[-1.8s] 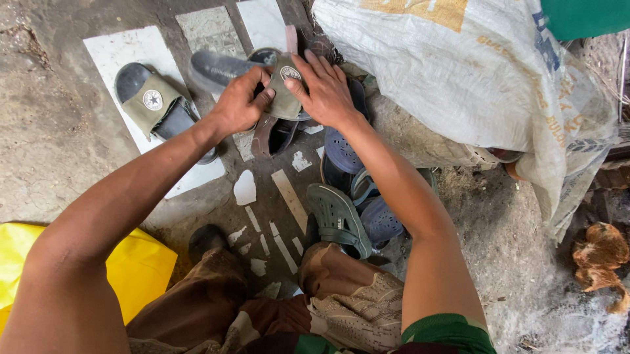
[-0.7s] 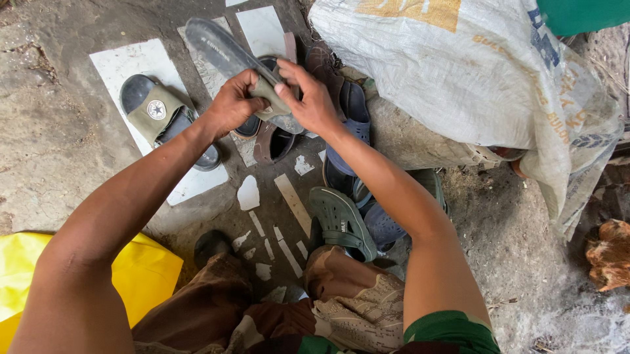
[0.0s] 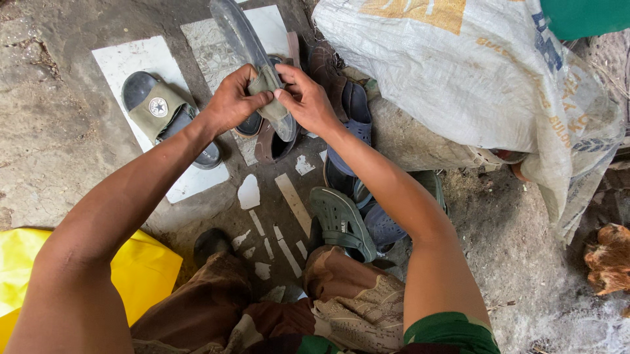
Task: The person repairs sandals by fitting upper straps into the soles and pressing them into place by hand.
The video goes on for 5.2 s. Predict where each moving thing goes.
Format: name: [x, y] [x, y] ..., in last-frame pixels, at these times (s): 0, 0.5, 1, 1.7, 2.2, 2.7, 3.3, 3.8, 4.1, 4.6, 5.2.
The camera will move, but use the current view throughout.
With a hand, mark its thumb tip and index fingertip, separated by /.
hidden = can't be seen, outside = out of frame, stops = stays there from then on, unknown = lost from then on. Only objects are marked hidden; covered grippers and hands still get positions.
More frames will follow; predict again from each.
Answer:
olive-strap Converse slide sandal: [256, 69] [266, 75] [272, 83] [249, 86] [242, 78] [250, 81] [273, 111] [259, 85] [265, 78] [254, 58] [204, 67]
left hand: [271, 97]/[261, 90] [278, 107]/[268, 97] [284, 111]/[275, 100] [275, 85]/[259, 81] [270, 80]/[258, 67] [274, 81]/[263, 74] [264, 91]/[258, 96] [243, 70]/[236, 77] [247, 71]/[243, 77] [232, 63]/[226, 68] [187, 66]/[183, 72]
right hand: [277, 94]/[279, 63] [279, 83]/[283, 57] [282, 79]/[287, 56] [280, 83]/[284, 75] [285, 99]/[293, 49] [304, 73]/[307, 49] [306, 66]/[316, 35] [277, 138]/[266, 118] [264, 140]/[262, 109] [256, 149]/[246, 129] [223, 133]/[211, 115]

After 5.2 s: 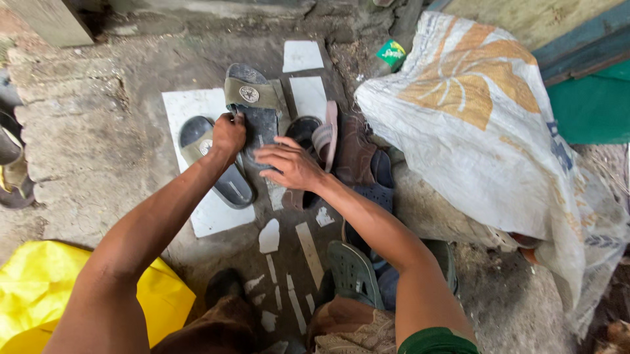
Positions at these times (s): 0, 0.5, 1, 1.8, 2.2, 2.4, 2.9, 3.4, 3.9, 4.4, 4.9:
olive-strap Converse slide sandal: [256, 116] [223, 105] [217, 105] [209, 102] [217, 101] [233, 104] [288, 119] [312, 126] [319, 133] [306, 125] [297, 106]
left hand: [240, 112]/[233, 116] [212, 107]/[205, 111] [206, 109]/[198, 112] [197, 110]/[192, 114] [207, 109]/[204, 112] [220, 109]/[217, 112] [272, 122]/[265, 121] [292, 130]/[285, 125] [304, 138]/[295, 134] [290, 126]/[280, 121] [283, 114]/[275, 108]
right hand: [262, 176]/[257, 159] [237, 159]/[232, 132] [232, 154]/[225, 137] [228, 158]/[217, 146] [240, 159]/[232, 141] [249, 180]/[239, 162] [280, 160]/[289, 128] [290, 169]/[304, 134] [304, 156]/[317, 129] [297, 178]/[293, 165] [298, 174]/[298, 148]

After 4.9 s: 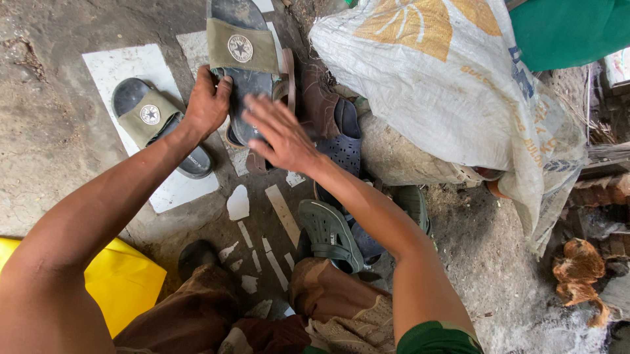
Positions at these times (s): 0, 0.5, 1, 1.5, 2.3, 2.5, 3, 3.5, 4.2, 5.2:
olive-strap Converse slide sandal: [243, 69] [242, 70] [236, 68] [224, 63] [226, 56] [232, 57] [230, 62] [256, 84] [246, 86] [256, 130]
left hand: [228, 79]/[218, 73] [225, 78]/[215, 71] [220, 77]/[208, 70] [210, 72]/[200, 65] [212, 66]/[200, 56] [216, 68]/[207, 58] [215, 70]/[206, 65] [243, 94]/[240, 88] [240, 99]/[233, 84] [248, 128]/[251, 101]
right hand: [252, 144]/[249, 116] [252, 138]/[252, 105] [255, 138]/[253, 114] [260, 148]/[252, 121] [252, 144]/[244, 117] [244, 172]/[230, 150] [243, 172]/[227, 148] [256, 133]/[261, 95] [248, 153]/[245, 115] [286, 100]/[293, 57]

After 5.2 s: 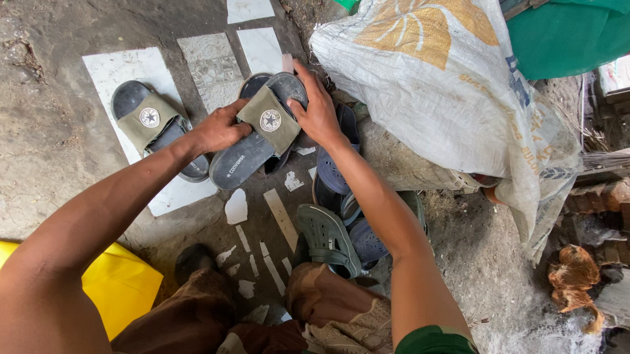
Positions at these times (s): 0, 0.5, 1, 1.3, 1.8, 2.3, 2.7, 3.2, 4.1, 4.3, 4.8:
olive-strap Converse slide sandal: [258, 132] [255, 133] [257, 132] [251, 127] [249, 119] [248, 114] [248, 116] [247, 126] [256, 119] [256, 107] [247, 117]
left hand: [250, 129]/[253, 103] [251, 125]/[253, 102] [252, 125]/[256, 100] [247, 122]/[251, 93] [244, 123]/[264, 92] [246, 126]/[262, 94] [242, 125]/[257, 91] [237, 107]/[238, 84] [235, 101]/[223, 98] [258, 105]/[254, 116] [240, 94]/[238, 108]
right hand: [288, 102]/[295, 59] [292, 90]/[295, 75] [297, 89]/[297, 81] [299, 96]/[292, 80] [301, 109]/[282, 85] [303, 104]/[291, 92] [302, 105]/[296, 71] [287, 111]/[287, 82] [282, 109]/[288, 92] [279, 104]/[283, 88] [275, 118]/[283, 86]

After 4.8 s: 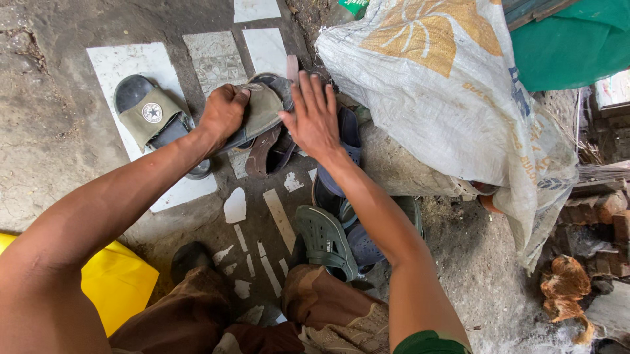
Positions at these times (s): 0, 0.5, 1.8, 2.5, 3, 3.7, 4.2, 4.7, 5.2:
olive-strap Converse slide sandal: [251, 114] [251, 112] [249, 120] [251, 103] [243, 90] [264, 98] [271, 106] [271, 112] [257, 135]
left hand: [246, 91]/[243, 104] [243, 89]/[247, 100] [254, 117]/[255, 120] [247, 91]/[261, 110] [247, 82]/[241, 83] [240, 77]/[267, 94] [272, 129]/[263, 103] [256, 116]/[232, 81] [240, 120]/[240, 88]
right hand: [280, 116]/[289, 84] [270, 134]/[266, 102] [289, 111]/[293, 84] [259, 146]/[252, 125] [255, 154]/[249, 129] [274, 132]/[274, 96] [283, 101]/[302, 70] [295, 109]/[306, 67] [272, 122]/[281, 99]

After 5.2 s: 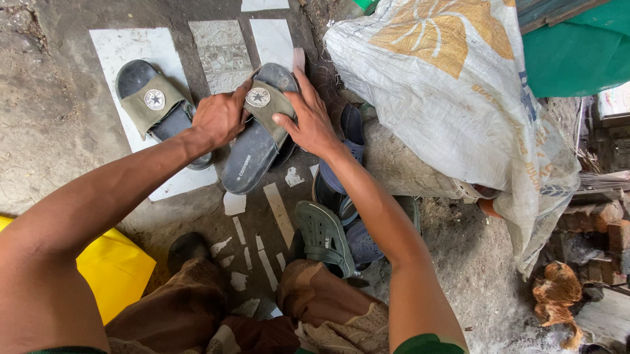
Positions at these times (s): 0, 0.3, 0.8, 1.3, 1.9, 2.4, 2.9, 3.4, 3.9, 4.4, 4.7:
olive-strap Converse slide sandal: [260, 128] [258, 135] [259, 122] [243, 112] [214, 99] [222, 112] [214, 126] [198, 131] [205, 138] [193, 135] [190, 134]
olive-strap Converse slide sandal: [164, 113] [164, 113] [164, 113] [164, 113] [164, 113] [160, 121] [149, 136] [139, 142] [149, 146] [132, 136] [128, 139]
left hand: [243, 112]/[244, 79] [237, 120]/[259, 90] [244, 112]/[257, 81] [229, 105]/[217, 63] [201, 100]/[181, 65] [172, 126]/[164, 82] [169, 139]/[169, 90] [163, 133]/[166, 89] [156, 150]/[137, 104] [144, 141]/[88, 118] [114, 145]/[91, 122]
right hand: [276, 116]/[286, 92] [271, 132]/[288, 99] [273, 128]/[290, 100] [245, 126]/[247, 78] [228, 100]/[209, 62] [238, 103]/[216, 78] [231, 133]/[215, 103] [213, 150]/[199, 118] [209, 131]/[201, 115] [162, 107]/[143, 88] [135, 113]/[119, 91]

